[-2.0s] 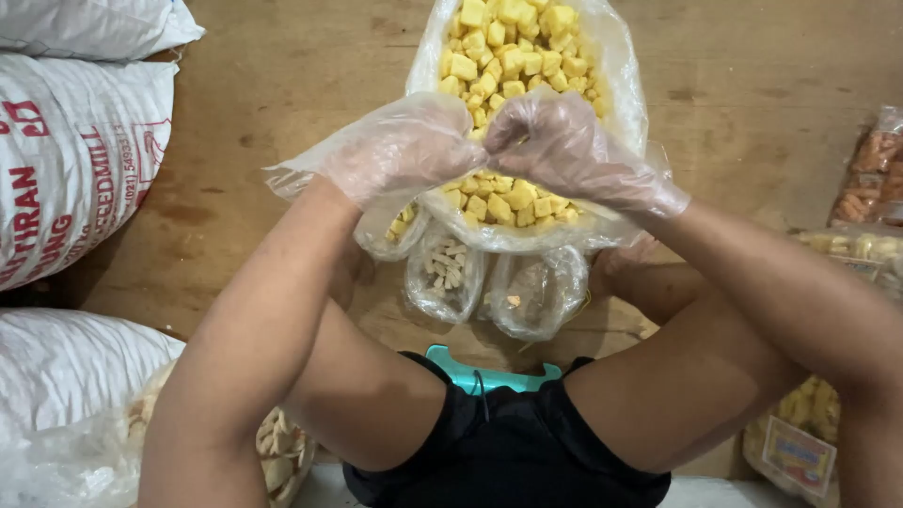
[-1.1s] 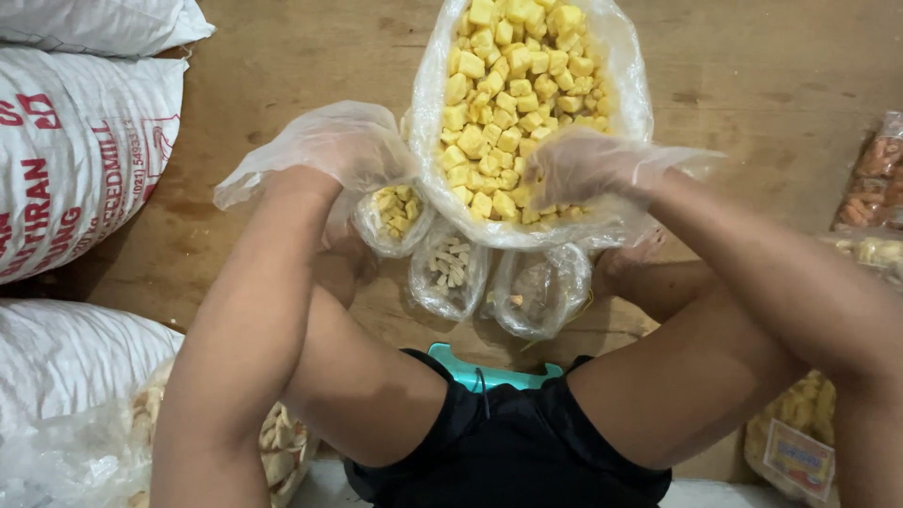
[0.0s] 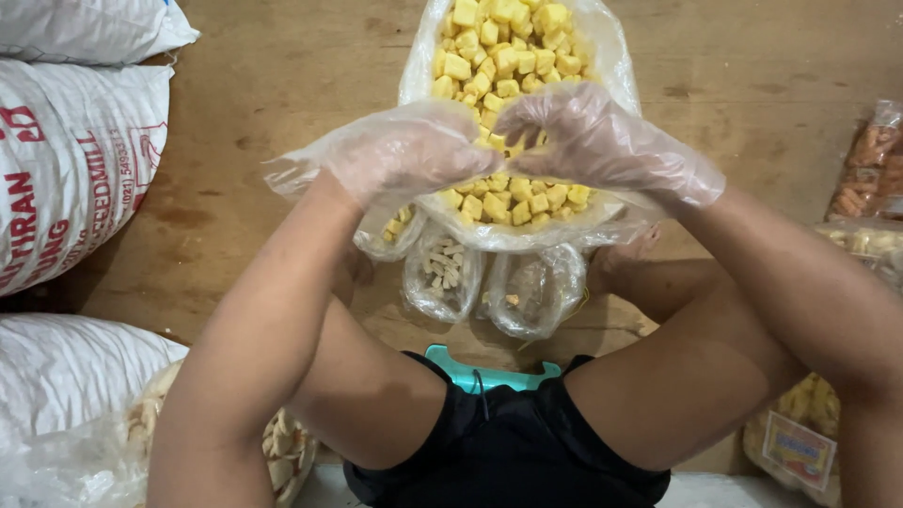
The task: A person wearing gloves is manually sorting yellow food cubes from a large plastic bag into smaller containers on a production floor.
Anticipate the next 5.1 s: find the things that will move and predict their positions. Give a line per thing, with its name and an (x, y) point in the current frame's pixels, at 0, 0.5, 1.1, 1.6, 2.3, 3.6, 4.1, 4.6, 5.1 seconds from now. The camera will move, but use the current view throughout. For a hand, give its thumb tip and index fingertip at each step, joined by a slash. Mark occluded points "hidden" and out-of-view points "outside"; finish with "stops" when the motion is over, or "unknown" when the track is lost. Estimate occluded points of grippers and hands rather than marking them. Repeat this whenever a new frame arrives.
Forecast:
left hand: (500, 179)/(441, 169) (374, 181)/(351, 197) (422, 193)/(391, 173) (435, 190)/(410, 185) (511, 151)/(431, 153) (486, 172)/(448, 178) (487, 143)/(428, 159) (395, 178)/(371, 162) (416, 181)/(394, 165)
right hand: (506, 160)/(498, 142) (548, 167)/(556, 163) (542, 170)/(550, 177) (520, 187)/(531, 171) (491, 165)/(478, 121) (481, 214)/(495, 196) (469, 156)/(470, 133) (499, 205)/(490, 190) (490, 224)/(482, 207)

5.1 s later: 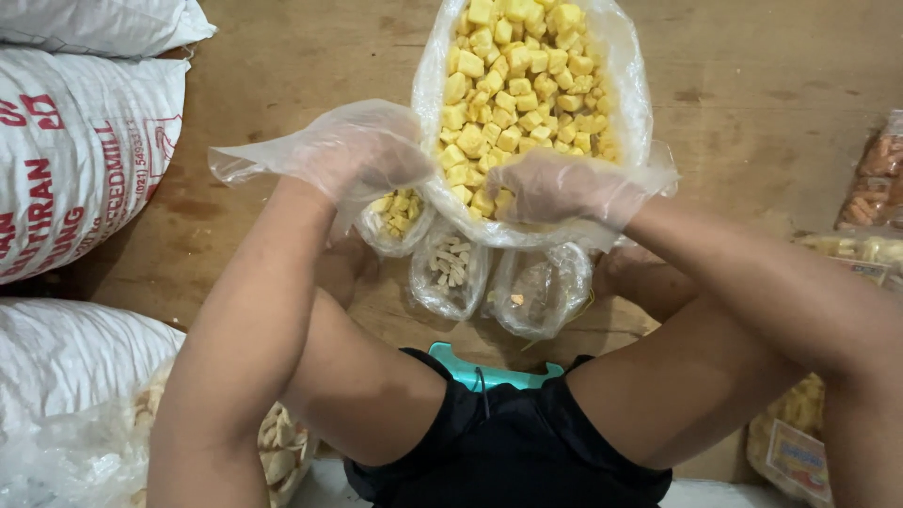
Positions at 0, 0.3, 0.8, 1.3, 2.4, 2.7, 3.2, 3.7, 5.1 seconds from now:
left hand: (428, 177)/(406, 161) (453, 160)/(429, 159) (482, 169)/(447, 170) (467, 170)/(444, 167) (424, 166)/(399, 158) (400, 162)/(385, 169) (481, 166)/(478, 180) (468, 176)/(465, 179) (387, 195)/(368, 183)
right hand: (499, 221)/(491, 205) (496, 195)/(490, 163) (490, 194)/(465, 156) (482, 209)/(490, 195) (528, 71)/(516, 70) (557, 135)/(554, 136) (562, 176)/(574, 169) (566, 149)/(575, 158) (561, 132)/(545, 130)

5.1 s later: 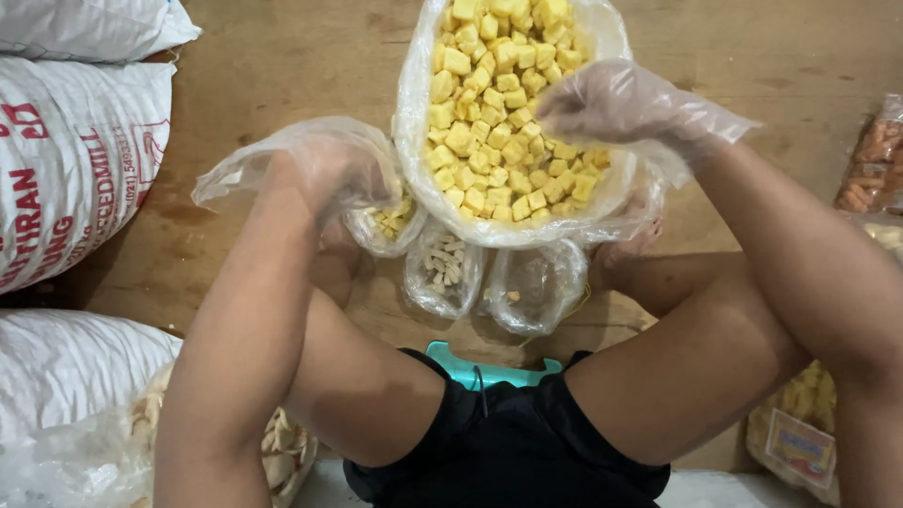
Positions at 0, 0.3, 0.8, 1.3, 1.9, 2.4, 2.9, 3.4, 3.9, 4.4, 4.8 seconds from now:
small white food piece: hidden hidden hidden hidden hidden (517, 149) (435, 258) hidden hidden hidden hidden
small white food piece: hidden hidden hidden hidden hidden hidden hidden hidden hidden (502, 164) (459, 211)
left hand: (377, 196)/(358, 185) (397, 167)/(397, 174) (467, 198)/(460, 194) (469, 193)/(469, 184) (457, 178)/(459, 194) (508, 162)/(481, 185) (461, 257)/(435, 228) (463, 192)/(451, 194) (467, 198)/(455, 195) (512, 189)/(470, 194) (455, 220)/(421, 217)
right hand: (550, 129)/(534, 127) (581, 148)/(579, 156) (563, 155)/(560, 162) (569, 140)/(575, 156) (575, 131)/(583, 153) (525, 151)/(523, 153) (577, 138)/(591, 164) (586, 132)/(593, 157) (591, 138)/(591, 166) (515, 179)/(512, 163) (556, 146)/(544, 142)

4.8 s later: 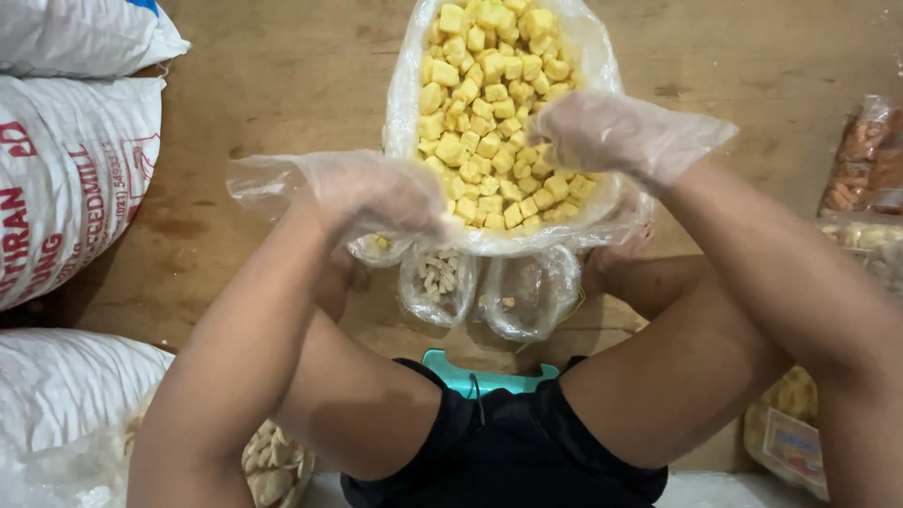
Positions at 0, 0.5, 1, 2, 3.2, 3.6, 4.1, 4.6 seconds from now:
left hand: (446, 232)/(412, 230) (469, 213)/(443, 210) (479, 185)/(481, 177) (485, 174)/(484, 174) (507, 163)/(480, 178) (468, 247)/(430, 231) (521, 151)/(452, 162) (502, 160)/(447, 183)
right hand: (546, 156)/(534, 151) (550, 165)/(565, 163) (545, 165)/(561, 163) (515, 177)/(527, 177) (525, 152)/(514, 160) (535, 148)/(517, 131) (499, 138)/(487, 144) (498, 143)/(505, 156)

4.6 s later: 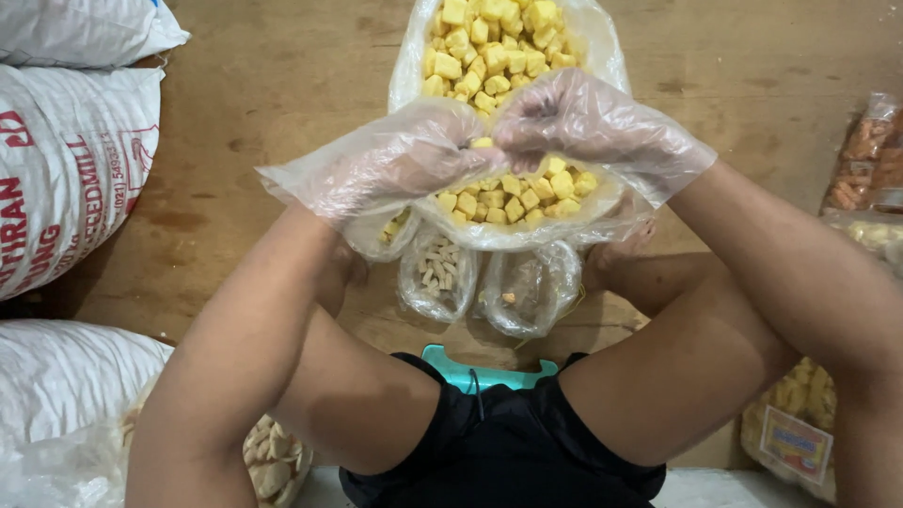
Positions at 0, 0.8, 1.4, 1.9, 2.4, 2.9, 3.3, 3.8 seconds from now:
yellow food cube: hidden hidden hidden hidden (481, 144) (400, 177) hidden hidden
left hand: (501, 157)/(446, 180) (435, 215)/(401, 198) (436, 201)/(424, 191) (447, 172)/(423, 190) (484, 154)/(454, 168) (375, 198)/(361, 192) (397, 198)/(388, 193) (470, 158)/(433, 181)
right hand: (498, 139)/(504, 152) (530, 179)/(525, 177) (553, 195)/(559, 185) (542, 164)/(557, 163) (483, 136)/(487, 140) (509, 160)/(491, 152) (505, 167)/(490, 165) (482, 146)/(489, 164)

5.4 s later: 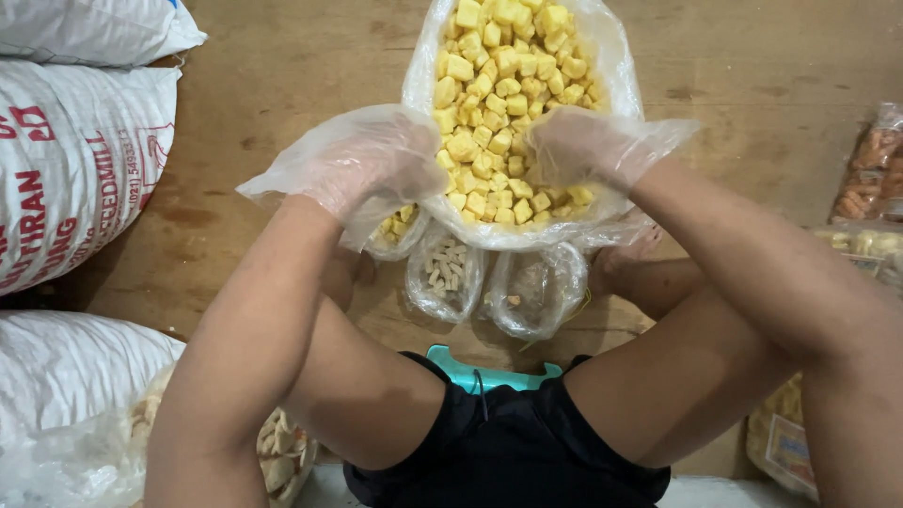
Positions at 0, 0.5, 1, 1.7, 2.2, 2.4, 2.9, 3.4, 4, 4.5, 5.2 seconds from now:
left hand: (430, 193)/(415, 179) (477, 168)/(443, 176) (488, 151)/(465, 151) (415, 193)/(398, 179) (458, 195)/(456, 192) (456, 182)/(452, 189) (461, 178)/(458, 189) (459, 172)/(458, 179) (481, 164)/(477, 173) (534, 159)/(483, 173) (438, 217)/(423, 207)
right hand: (539, 177)/(548, 166) (516, 150)/(532, 153) (508, 123)/(521, 139) (578, 164)/(587, 168) (570, 156)/(579, 169) (566, 154)/(577, 165) (557, 150)/(575, 154) (558, 160)/(577, 158) (525, 170)/(538, 170) (528, 129)/(548, 141) (577, 139)/(578, 150)

